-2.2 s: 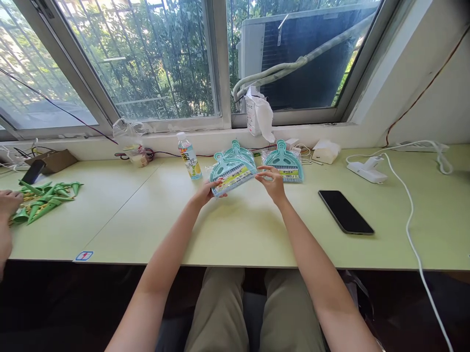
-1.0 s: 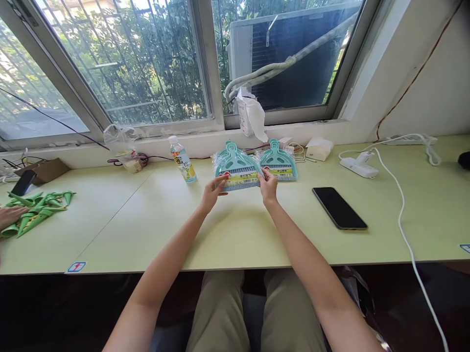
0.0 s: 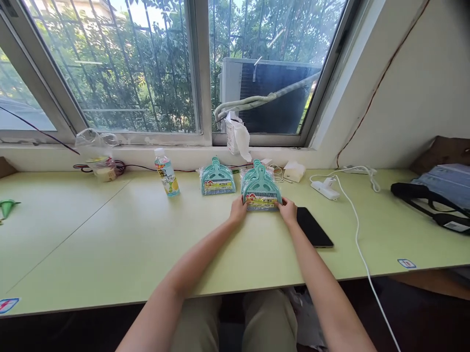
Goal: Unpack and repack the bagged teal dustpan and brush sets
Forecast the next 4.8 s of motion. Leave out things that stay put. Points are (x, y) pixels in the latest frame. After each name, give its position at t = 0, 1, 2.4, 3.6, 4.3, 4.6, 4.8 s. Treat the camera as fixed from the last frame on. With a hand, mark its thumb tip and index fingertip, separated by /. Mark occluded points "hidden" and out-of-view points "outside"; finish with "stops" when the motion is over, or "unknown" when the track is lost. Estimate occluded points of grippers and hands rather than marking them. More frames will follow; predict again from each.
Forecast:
bagged teal dustpan and brush set: (261, 191) (258, 180) (259, 178) (259, 179) (259, 184) stops
left hand: (249, 202)/(249, 200) (258, 198)/(261, 197) (251, 199)/(258, 192) (253, 196)/(260, 191) (203, 186)/(202, 188) (209, 188)/(206, 188) (204, 191)/(202, 188)
right hand: (274, 200)/(276, 200) (273, 190)/(278, 183) (271, 199)/(267, 187) (262, 196)/(255, 190) (251, 202)/(248, 202) (249, 203)/(248, 204) (249, 202)/(245, 200)

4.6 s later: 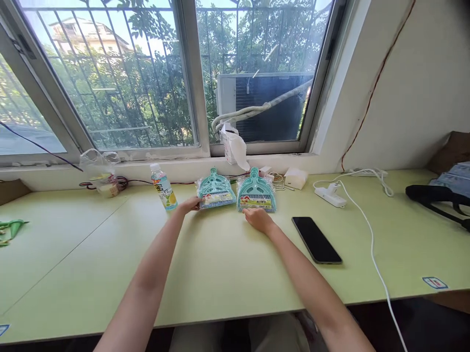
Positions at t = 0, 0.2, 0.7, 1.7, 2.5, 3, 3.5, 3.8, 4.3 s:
teal dustpan: (216, 191) (211, 196) (214, 199) (218, 208) (215, 217) (212, 228) (222, 217) (218, 217) (217, 219)
teal hand brush with grey bristles: (216, 189) (211, 194) (213, 197) (217, 207) (215, 216) (211, 227) (221, 216) stops
yellow printed label card: (217, 198) (210, 205) (216, 209) (223, 218) (221, 223) (218, 231) (228, 221) (223, 221) (230, 223)
clear plastic bag: (216, 192) (211, 197) (212, 200) (214, 210) (207, 219) (191, 232) (155, 235) (129, 243) (129, 243)
left hand: (206, 200)/(204, 201) (201, 204)/(199, 201) (207, 219)/(205, 208) (213, 225)/(218, 217) (185, 202)/(188, 201) (193, 216)/(190, 213) (139, 223)/(139, 217) (173, 200)/(179, 198) (196, 208)/(196, 205)
right hand: (248, 215)/(247, 216) (247, 214)/(243, 212) (220, 230)/(213, 226) (233, 212)/(238, 210) (228, 216)/(232, 211) (225, 222)/(228, 215) (238, 212)/(240, 207) (234, 213)/(237, 208) (238, 215)/(239, 212)

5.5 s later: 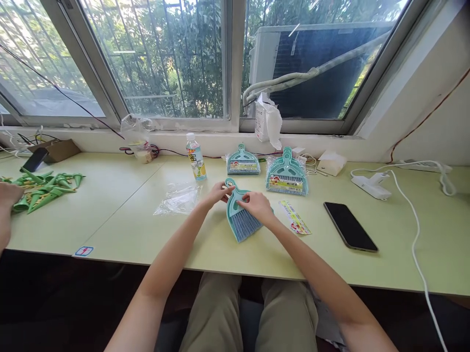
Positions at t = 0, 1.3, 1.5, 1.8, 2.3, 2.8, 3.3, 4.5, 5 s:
teal dustpan: (243, 212) (245, 211) (244, 212) (235, 213) (217, 216) (220, 215) (221, 214) (258, 219) (259, 218)
teal hand brush with grey bristles: (242, 211) (246, 210) (245, 210) (270, 195) (266, 217) (261, 216) (265, 215) (262, 215) (257, 216)
left hand: (239, 186)/(233, 189) (238, 198)/(237, 200) (239, 198)/(239, 201) (232, 199)/(230, 200) (219, 201)/(217, 199) (221, 195)/(217, 198) (207, 178)/(208, 184) (245, 207)/(236, 213) (234, 198)/(242, 192)
right hand: (238, 201)/(241, 202) (243, 198)/(246, 201) (242, 199)/(247, 206) (260, 183)/(259, 192) (260, 206)/(268, 209) (261, 201)/(265, 204) (278, 186)/(278, 191) (259, 204)/(263, 203) (252, 206)/(256, 206)

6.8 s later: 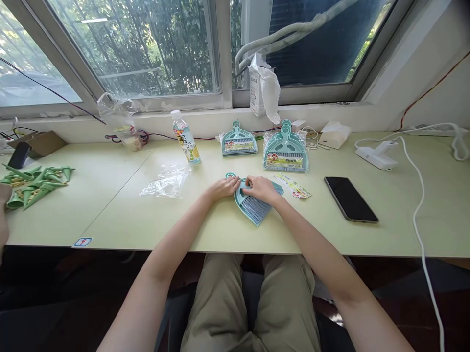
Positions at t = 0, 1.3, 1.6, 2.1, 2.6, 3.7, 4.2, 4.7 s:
teal dustpan: (254, 199) (244, 177) (240, 176) (236, 166) (237, 166) (239, 166) stops
teal hand brush with grey bristles: (252, 198) (244, 176) (241, 174) (237, 164) (237, 164) (238, 164) stops
yellow printed label card: (295, 187) hidden (293, 188) (275, 188) (256, 169) (249, 169) (250, 169) (254, 165)
clear plastic bag: (166, 183) (166, 183) (166, 183) (166, 183) (166, 183) (166, 183) (166, 183) (188, 183)
left hand: (234, 185)/(240, 184) (238, 178)/(238, 172) (235, 178)/(234, 169) (231, 173)/(226, 157) (235, 173)/(229, 159) (239, 177)/(231, 161) (238, 172)/(234, 161) unknown
right hand: (245, 189)/(247, 187) (279, 169)/(279, 170) (288, 189)/(291, 183) (270, 188)/(269, 180) (256, 170)/(253, 171) (253, 169)/(258, 164) (252, 171)/(252, 170) (255, 169)/(255, 167)

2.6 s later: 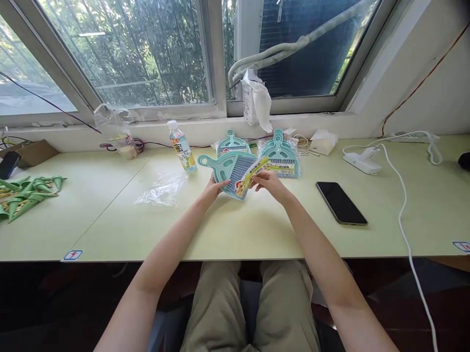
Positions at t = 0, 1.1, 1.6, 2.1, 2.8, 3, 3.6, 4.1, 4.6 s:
teal dustpan: (233, 173) (235, 173) (235, 172) (237, 172) (244, 165) (244, 165) (247, 171) (251, 167) (255, 174)
teal hand brush with grey bristles: (233, 171) (234, 171) (234, 171) (236, 170) (244, 163) (244, 163) (245, 170) (250, 166) (253, 173)
yellow printed label card: (250, 176) (244, 176) (245, 176) (249, 173) (256, 167) (256, 166) (259, 171) (262, 168) (263, 173)
clear plastic bag: (162, 191) (162, 191) (162, 191) (185, 191) (214, 191) (209, 177) (201, 166) (204, 165) (203, 180)
right hand: (251, 177)/(248, 178) (248, 176)/(253, 171) (247, 178)/(248, 177) (250, 176)/(250, 174) (258, 172)/(258, 170) (258, 171)/(259, 169) (262, 175)/(262, 170) (265, 171)/(266, 168) (266, 176)/(269, 173)

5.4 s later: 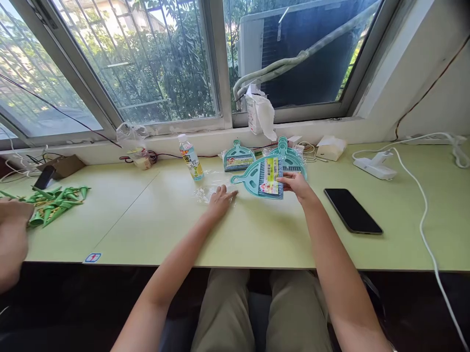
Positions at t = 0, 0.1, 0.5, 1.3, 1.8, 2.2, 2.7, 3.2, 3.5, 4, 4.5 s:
teal dustpan: (262, 178) (261, 180) (259, 183) (264, 173) (263, 179) (255, 179) (244, 179) (237, 183) (238, 176) (236, 181) (239, 176)
teal hand brush with grey bristles: (261, 177) (260, 179) (257, 182) (263, 172) (261, 178) (254, 178) (243, 177) (236, 182) (238, 174) (235, 179) (238, 174)
yellow printed label card: (271, 177) (270, 178) (266, 181) (274, 172) (269, 177) (262, 178) (252, 179) (246, 186) (249, 180) (245, 185) (248, 180)
clear plastic bag: (213, 189) (213, 189) (213, 187) (215, 188) (214, 190) (216, 186) (215, 176) (213, 174) (219, 161) (223, 169) (225, 167)
left hand: (228, 197)/(238, 192) (228, 197)/(238, 191) (227, 197)/(235, 192) (224, 197)/(234, 189) (225, 197)/(234, 191) (222, 194)/(229, 181) (221, 188)/(231, 175) (223, 186)/(228, 174) (205, 179)/(185, 171) (225, 178)/(219, 170) (234, 185)/(238, 181)
right hand: (274, 181)/(276, 177) (274, 181)/(275, 177) (271, 183)/(272, 179) (278, 175)/(279, 172) (273, 180)/(273, 175) (266, 181)/(268, 178) (254, 182)/(256, 181) (250, 187)/(251, 185) (252, 183)/(253, 181) (247, 187)/(249, 185) (250, 184)/(252, 182)

